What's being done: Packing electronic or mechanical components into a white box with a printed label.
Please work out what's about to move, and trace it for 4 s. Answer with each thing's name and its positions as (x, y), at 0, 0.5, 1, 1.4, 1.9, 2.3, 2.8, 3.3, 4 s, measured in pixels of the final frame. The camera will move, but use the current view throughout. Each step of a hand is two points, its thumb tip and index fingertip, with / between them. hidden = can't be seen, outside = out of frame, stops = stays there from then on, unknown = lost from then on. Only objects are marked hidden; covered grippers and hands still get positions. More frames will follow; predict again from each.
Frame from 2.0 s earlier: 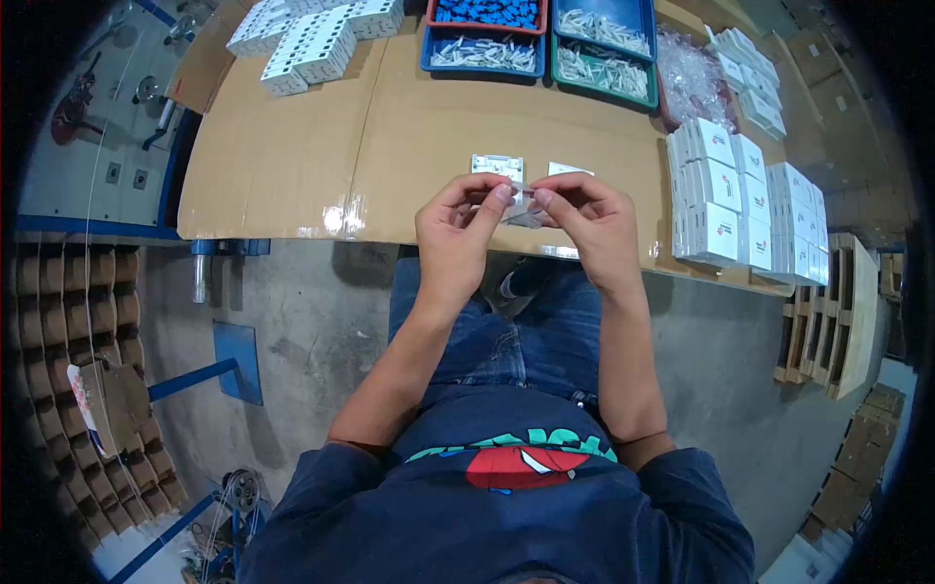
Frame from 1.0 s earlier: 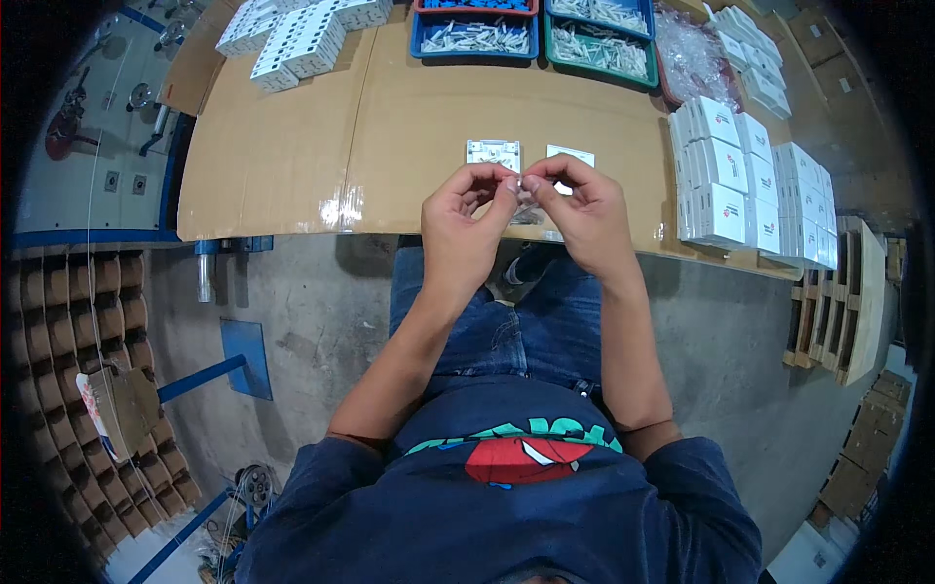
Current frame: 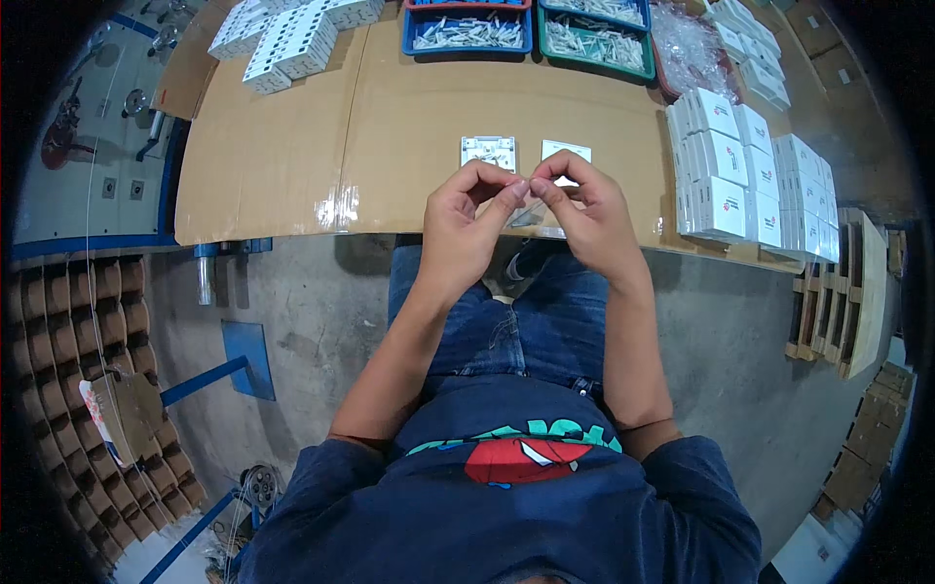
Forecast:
small clear plastic bag of parts: (526, 209) (529, 207) (527, 205) (531, 201) (524, 198) (531, 193) (536, 194) (526, 178) (520, 191)
left hand: (521, 186)/(517, 183) (514, 181)/(514, 180) (489, 167)/(514, 174) (516, 186)/(528, 184) (510, 179)/(526, 177) (513, 188)/(525, 180) (520, 194)/(526, 188) (475, 164)/(525, 189) (504, 192)/(514, 182)
right hand: (535, 185)/(533, 177) (542, 184)/(549, 184) (551, 174)/(544, 180) (554, 170)/(546, 170) (548, 178)/(539, 176) (553, 176)/(542, 169) (550, 174)/(540, 168) (557, 176)/(550, 167) (555, 193)/(544, 186)

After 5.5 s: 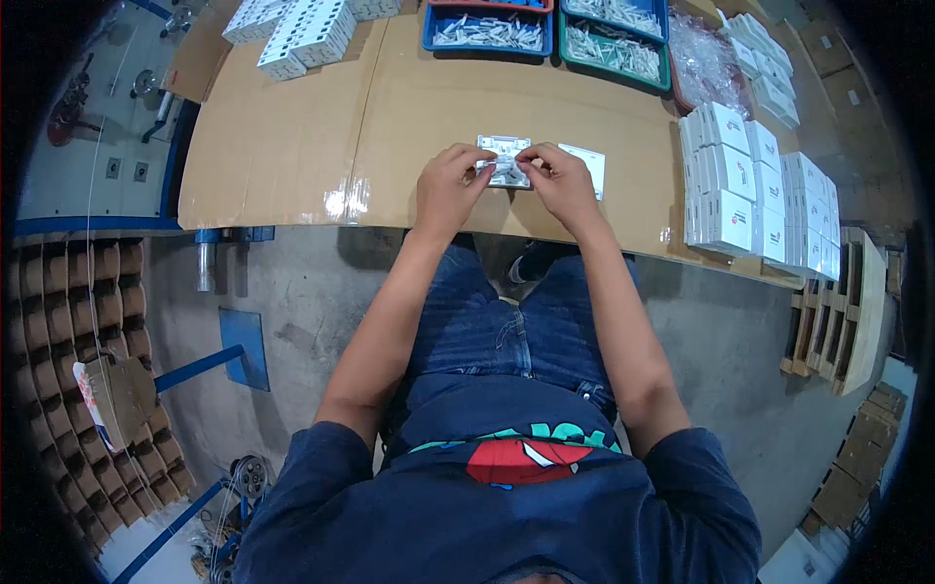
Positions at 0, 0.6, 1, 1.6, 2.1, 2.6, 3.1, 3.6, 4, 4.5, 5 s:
left hand: (489, 168)/(491, 157) (491, 177)/(491, 170) (491, 176)/(491, 169) (498, 180)/(493, 173) (496, 191)/(494, 183) (499, 190)/(491, 168) (509, 213)/(478, 149) stops
right hand: (521, 168)/(519, 159) (520, 169)/(517, 165) (521, 174)/(516, 169) (525, 180)/(528, 180) (533, 175)/(532, 174) (531, 180)/(533, 175) (555, 179)/(556, 170) (560, 132)/(558, 128) (540, 27)/(538, 20) outside outside

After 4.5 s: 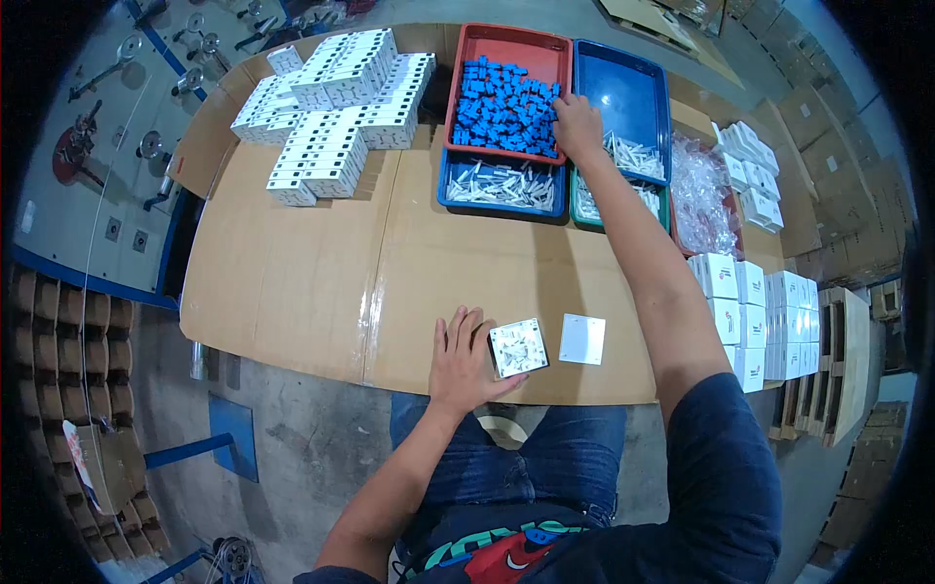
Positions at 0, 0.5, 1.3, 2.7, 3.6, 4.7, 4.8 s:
small blue plastic connector: hidden (554, 110) (561, 178) (518, 333) (496, 333) stops
right hand: (558, 119)/(555, 107) (549, 120)/(550, 106) (561, 191)/(560, 157) (521, 339)/(522, 313) (507, 339)/(504, 318) (517, 350)/(514, 326) (563, 332)/(578, 313)

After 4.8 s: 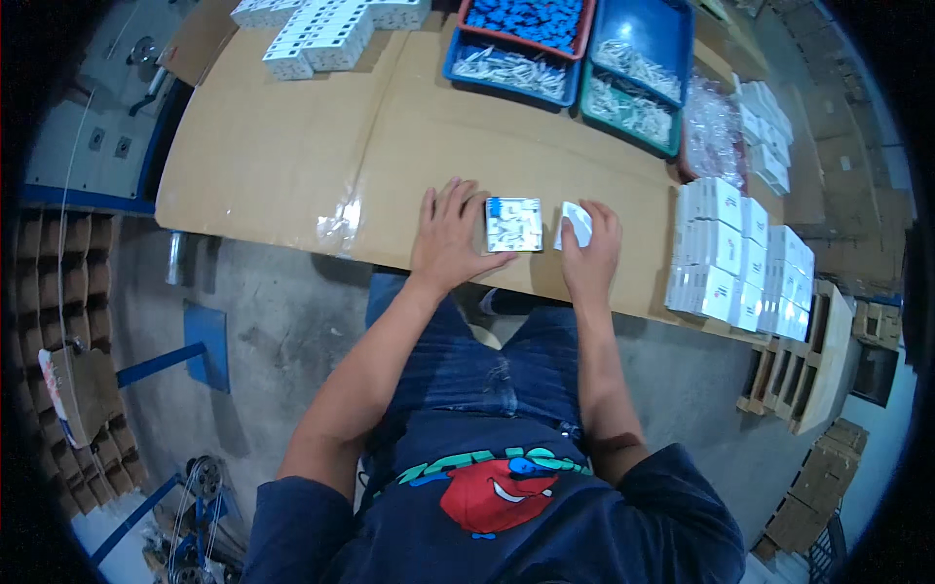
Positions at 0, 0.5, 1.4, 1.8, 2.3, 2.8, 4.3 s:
small clear plastic bag of parts: (513, 228) (513, 228) (514, 244) (541, 251) hidden hidden hidden
white plastic box base: (513, 225) (513, 225) (515, 239) (540, 250) (540, 253) (548, 255) (538, 260)
white lid with printed logo: (574, 225) (603, 219) (646, 252) (599, 259) (579, 274) (582, 276) (573, 278)
small blue plastic connector: (494, 207) (494, 207) (493, 211) (531, 216) (544, 225) (554, 228) hidden
left hand: (511, 254)/(486, 195) (510, 249)/(484, 191) (471, 216)/(521, 204) (504, 216)/(565, 213) (520, 234)/(558, 225) (532, 237)/(566, 231) (566, 275)/(553, 216)
right hand: (564, 222)/(581, 205) (595, 223)/(610, 221) (689, 257)/(650, 206) (558, 290)/(593, 196) (543, 323)/(566, 224) (545, 325)/(568, 227) (531, 332)/(554, 245)

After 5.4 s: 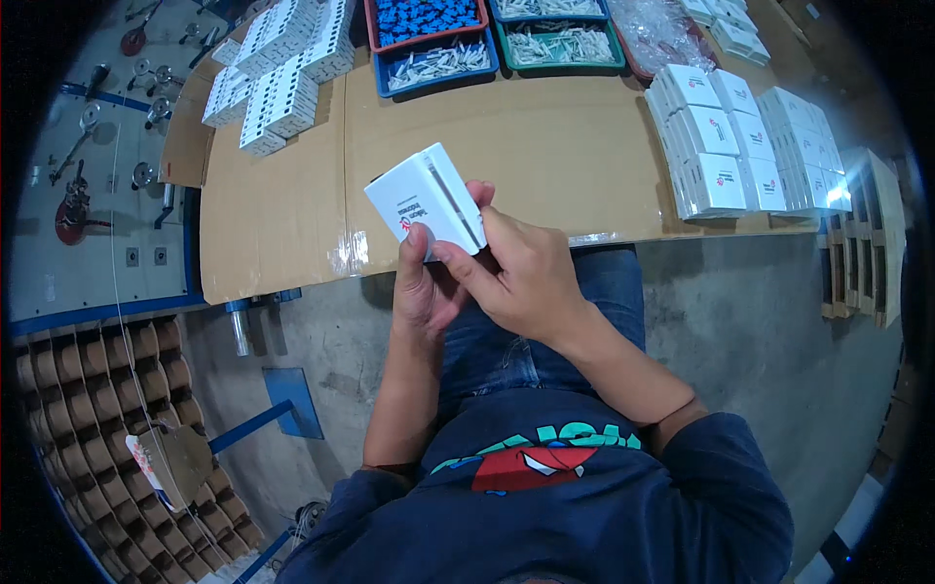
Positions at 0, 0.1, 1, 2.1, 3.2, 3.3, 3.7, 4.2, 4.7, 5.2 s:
white plastic box base: (454, 193) (448, 194) (452, 253) (483, 259) (475, 221) (468, 219) (476, 214) (464, 233) stops
white lid with printed logo: (415, 209) (410, 215) (458, 273) (493, 276) (496, 235) (482, 239) (490, 228) (490, 225) (502, 219) (487, 231)
left hand: (411, 228)/(462, 180) (407, 234)/(461, 183) (473, 291)/(478, 230) (484, 289)/(488, 232) (492, 271)/(458, 207) (479, 263)/(449, 203) (478, 240)/(458, 200) (425, 208)/(473, 177) (434, 206)/(481, 181) (437, 204)/(477, 173)
right hand: (447, 249)/(469, 231) (441, 255)/(470, 239) (470, 302)/(458, 206) (494, 285)/(484, 229) (519, 239)/(501, 184) (506, 236)/(497, 173) (487, 236)/(498, 164) (481, 280)/(467, 182) (486, 285)/(488, 177) (483, 296)/(463, 194)

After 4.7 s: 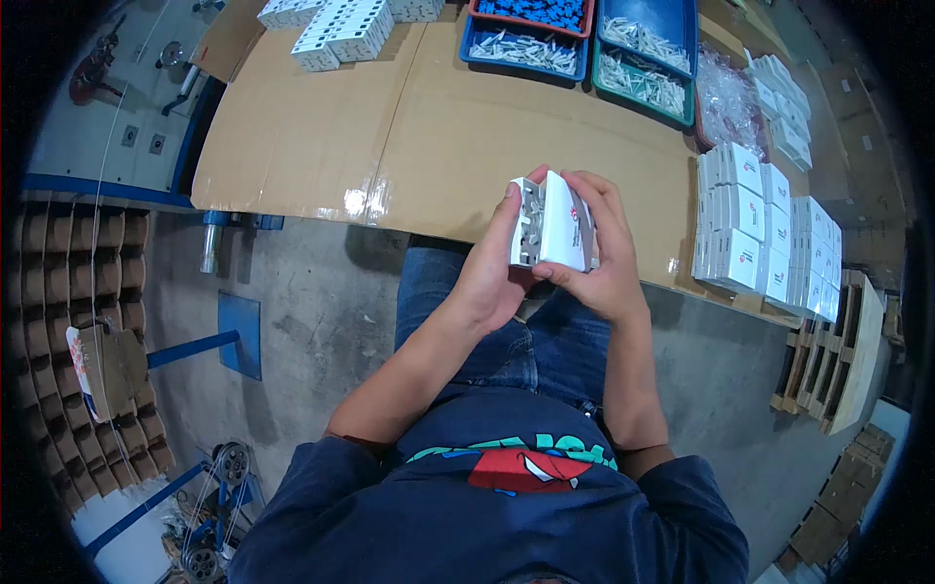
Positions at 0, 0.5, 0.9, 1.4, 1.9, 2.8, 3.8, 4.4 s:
white lid with printed logo: (567, 222) (553, 228) (552, 229) (555, 229) (555, 226) (547, 222) stops
left hand: (505, 184)/(550, 178) (514, 184)/(550, 169) (513, 183)/(549, 166) (515, 183)/(555, 171) (519, 184)/(553, 169) (497, 172)/(550, 163) (502, 175)/(552, 164) (534, 196)/(541, 162)
right hand: (530, 279)/(565, 177) (523, 289)/(544, 184) (522, 288)/(541, 186) (527, 290)/(544, 185) (528, 291)/(546, 184) (519, 287)/(534, 190) stops

